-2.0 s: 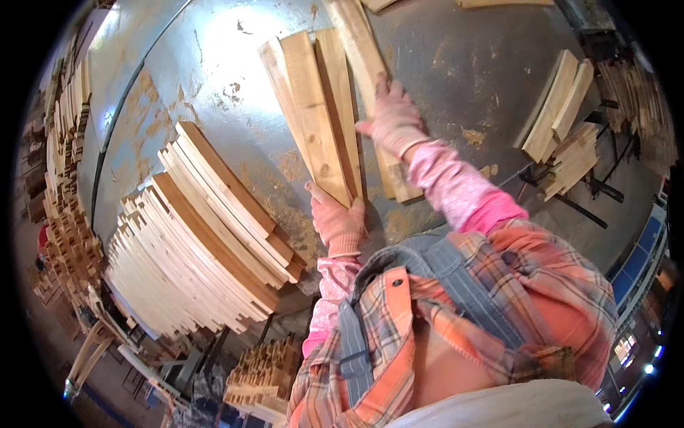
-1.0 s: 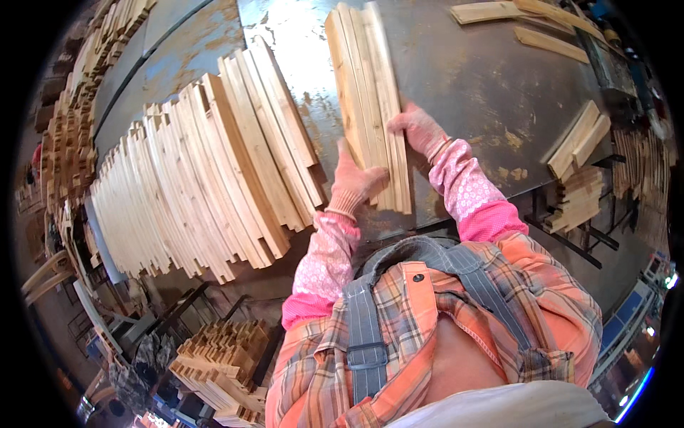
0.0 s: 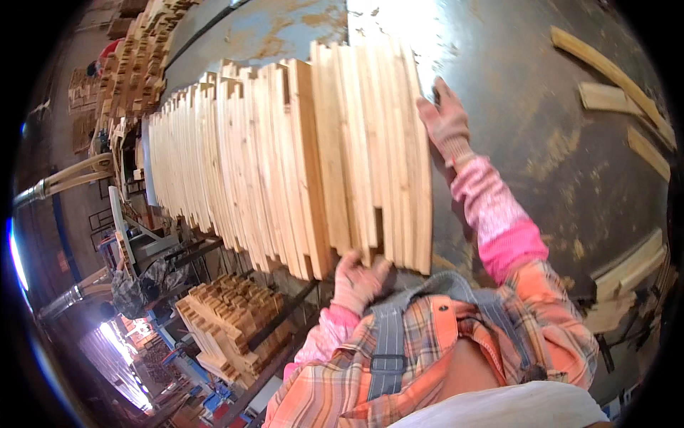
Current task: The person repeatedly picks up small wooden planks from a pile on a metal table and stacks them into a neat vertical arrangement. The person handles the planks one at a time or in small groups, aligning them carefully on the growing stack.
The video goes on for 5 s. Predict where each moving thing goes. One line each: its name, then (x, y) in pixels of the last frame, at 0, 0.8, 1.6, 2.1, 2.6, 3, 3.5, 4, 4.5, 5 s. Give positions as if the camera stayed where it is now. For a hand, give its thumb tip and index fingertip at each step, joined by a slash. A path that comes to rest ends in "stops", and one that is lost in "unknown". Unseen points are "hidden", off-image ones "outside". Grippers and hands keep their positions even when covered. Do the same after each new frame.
long row of wooden planks on edge: (267, 166) (230, 161) (196, 169) (205, 145) stops
bunch of wide knotty planks: (382, 152) (328, 138) (241, 151) (224, 156) hidden hidden hidden hidden hidden hidden
small bunch of pale planks: (411, 155) (359, 129) (255, 144) (235, 154) hidden hidden hidden hidden hidden hidden
long curved wooden plank: (622, 78) (622, 78) (622, 78) (622, 78) (622, 78) (623, 86) (651, 106) hidden (617, 98) (415, 182)
short flat wooden plank: (611, 98) (611, 98) (611, 98) (611, 98) (611, 98) (594, 86) (554, 79) (556, 34) (508, 106) (418, 185)
broad light wooden plank: hidden hidden hidden hidden (664, 158) (664, 158) (664, 158) (657, 158) (630, 109) (506, 142)
left hand: (356, 251)/(368, 247) (319, 242)/(328, 240) (230, 218)/(237, 212) (208, 206)/(202, 199) (412, 50)/(408, 23) (513, 43)/(511, 6) (594, 99)/(583, 78) (617, 59)/(610, 58) (545, 109)/(545, 115) (421, 180)/(432, 180)
right hand: (422, 99)/(440, 83) (365, 88)/(360, 92) (251, 94)/(272, 97) (242, 142)/(255, 133) (571, 109)/(597, 115) (594, 134)/(612, 132) (562, 141)/(562, 128) (646, 154)/(654, 175) (589, 128)/(609, 126) (475, 200)/(512, 163)

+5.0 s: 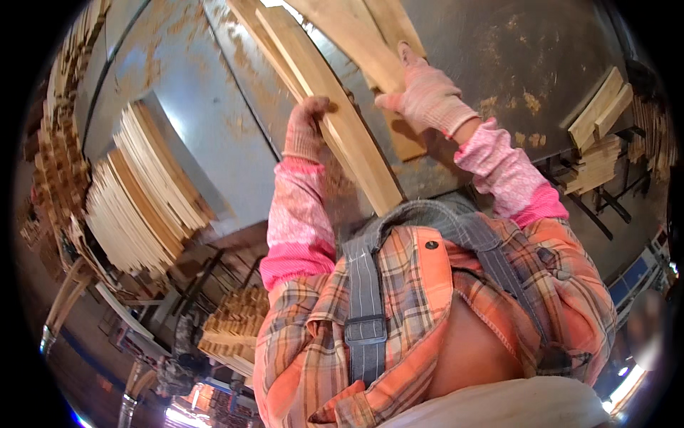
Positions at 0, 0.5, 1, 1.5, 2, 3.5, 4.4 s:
long curved wooden plank: (305, 96) (288, 88) (270, 76) (264, 81) (264, 73) (176, 157) hidden
short flat wooden plank: (337, 112) (302, 95) (283, 82) (271, 82) (272, 74) (182, 154) hidden
wide tan wooden plank: (347, 32) (267, 141) (257, 147) (233, 138) (230, 124) (166, 170) hidden
curved knotty wooden plank: (390, 102) (390, 102) (383, 60) (370, 57) (345, 67) outside (253, 85)
broad light wooden plank: (395, 24) (395, 24) (395, 24) (395, 24) (395, 24) (395, 24) outside
left hand: (325, 100)/(338, 95) (306, 132)/(295, 122) (282, 104)/(278, 101) (275, 106)/(246, 109) (291, 99)/(243, 107) (192, 171)/(178, 177) (269, 99)/(256, 102)
right hand: (388, 90)/(410, 40) (340, 174)/(337, 155) (364, 64)/(389, 37) (372, 68)/(382, 38) (316, 165)/(310, 139) (349, 48)/(390, 5) (291, 68)/(319, 35)

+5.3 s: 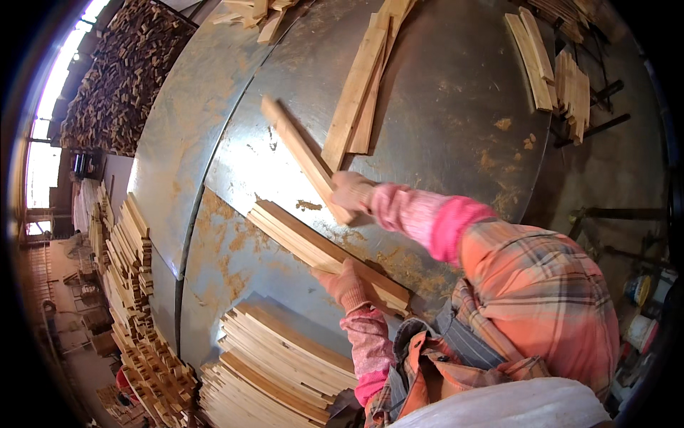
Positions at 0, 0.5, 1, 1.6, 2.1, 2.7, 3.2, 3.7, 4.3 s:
curved knotty wooden plank: (321, 260) (308, 259) (292, 324) hidden hidden hidden hidden hidden hidden
broad light wooden plank: (308, 160) (322, 250) (304, 314) hidden hidden hidden hidden hidden hidden
long straight wooden plank: (353, 96) (358, 98) (351, 113) (347, 103) (363, 173) (343, 181) (340, 189) (346, 215) (351, 250)
tan wooden plank: (369, 91) (369, 91) (369, 91) (380, 36) (360, 114) (360, 149) (353, 164) (363, 205) (364, 249)
golden wooden plank: hidden (393, 15) (393, 15) (393, 15) (379, 84) (369, 145) (364, 156) (372, 202) (372, 245)
bunch of curved planks: hidden hidden hidden (411, 6) (411, 6) (411, 6) (396, 63) (440, 153) (441, 159)
left hand: (345, 257)/(316, 264) (335, 268)/(299, 275) (306, 292)/(274, 293) (363, 149)/(327, 134) (374, 178)/(378, 176) (374, 180)/(330, 193) (369, 190)/(331, 200) (374, 214)/(328, 225) (377, 245)/(335, 256)
right hand: (334, 198)/(338, 188) (352, 143)/(328, 132) (385, 119)/(392, 108) (374, 66)/(369, 73) (379, 102)/(381, 99) (368, 101)/(352, 88) (369, 143)/(375, 126) (469, 171)/(470, 134) (478, 219)/(482, 195)

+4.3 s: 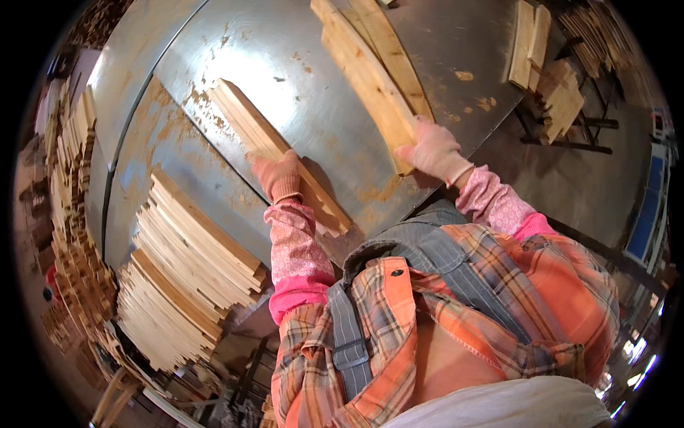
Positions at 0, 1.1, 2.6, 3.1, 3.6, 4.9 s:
long straight wooden plank: (267, 155) (243, 207) (203, 251) (203, 251) hidden hidden
tan wooden plank: (275, 152) (252, 203) (209, 239) (209, 239) hidden hidden
golden wooden plank: (283, 150) (263, 196) (208, 237) (208, 237) hidden hidden
bunch of curved planks: (379, 80) (391, 77) (278, 144) (208, 237) (209, 215) hidden
slim pale wooden plank: hidden hidden outside outside outside (273, 79)
left hand: (291, 153)/(247, 157) (219, 225)/(228, 208) (200, 298)/(188, 309) outside unknown
right hand: (402, 151)/(415, 130) (416, 99)/(432, 78) (329, 192)/(333, 154) (260, 258)/(265, 232) (333, 92)/(335, 62) (353, 5)/outside

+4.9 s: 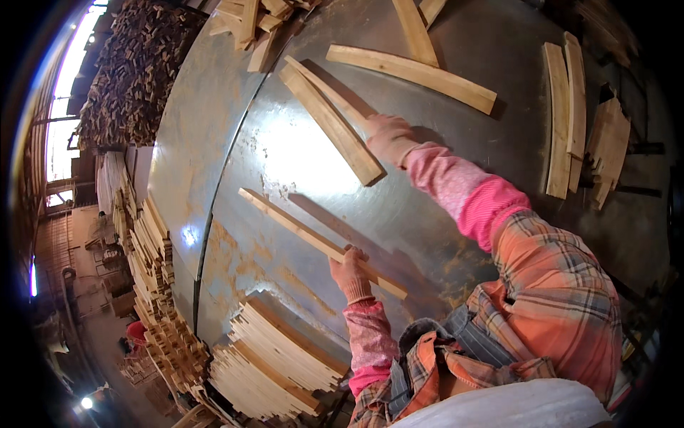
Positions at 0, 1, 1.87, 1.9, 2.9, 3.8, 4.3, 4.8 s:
slim pale wooden plank: (321, 242) (342, 244) (298, 317) (299, 319) hidden hidden hidden hidden
pair of light wooden planks: (333, 118) (342, 245) (298, 342) (299, 344) hidden hidden hidden hidden
arched wooden plank: (415, 73) (395, 107) (364, 261) (358, 268) outside hidden hidden hidden
left hand: (353, 250)/(348, 246) (362, 240)/(354, 242) (324, 336)/(304, 344) (324, 337)/(306, 343) outside outside (255, 408)/(237, 402) (281, 215)/(255, 208)
right hand: (369, 144)/(376, 130) (429, 154)/(434, 113) (404, 320)/(394, 306) (403, 326)/(393, 312) outside (366, 411)/(362, 401) (381, 315)/(383, 296) (413, 141)/(419, 130)

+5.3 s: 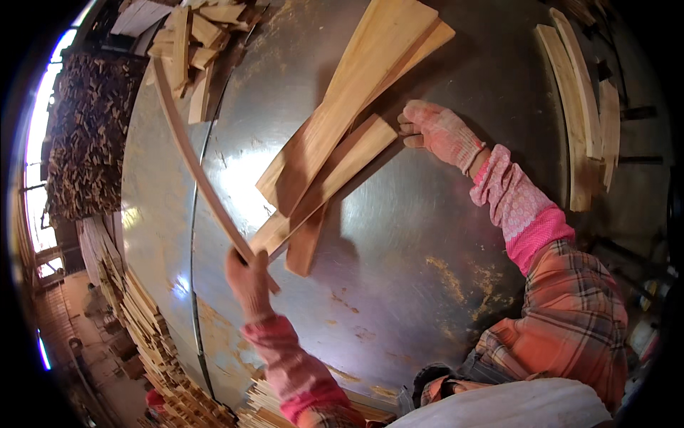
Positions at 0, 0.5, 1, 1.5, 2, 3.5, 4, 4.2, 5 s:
narrow curved wooden plank: (203, 182) (283, 190) (316, 330) (341, 373) (348, 384) (327, 374) (339, 382) (332, 384) (361, 385)
long light wooden plank: (326, 182) (345, 297) (398, 339) (363, 372) (340, 408) (320, 403) (345, 395) (341, 398) (376, 404)
wide curved wooden plank: (347, 91) (347, 91) (347, 91) (347, 91) (347, 91) (249, 218) (355, 344) (374, 340) (366, 307)
flat brown wooden plank: (321, 214) (321, 214) (321, 214) (321, 214) (321, 214) (321, 214) (321, 214) (321, 214) (369, 358)
left hand: (261, 248)/(249, 244) (301, 253)/(291, 252) (349, 338)/(358, 328) (370, 383)/(382, 373) (379, 391)/(381, 380) (389, 360)/(359, 368) (381, 368)/(361, 374) (384, 367)/(363, 374) (390, 374)/(375, 376)
right hand: (409, 112)/(404, 114) (367, 253)/(369, 245) (359, 284)/(355, 254) (416, 323)/(412, 282) (387, 377)/(377, 337) (308, 302)/(298, 275) (419, 388)/(397, 361) (424, 384)/(404, 357) (394, 347)/(381, 332)

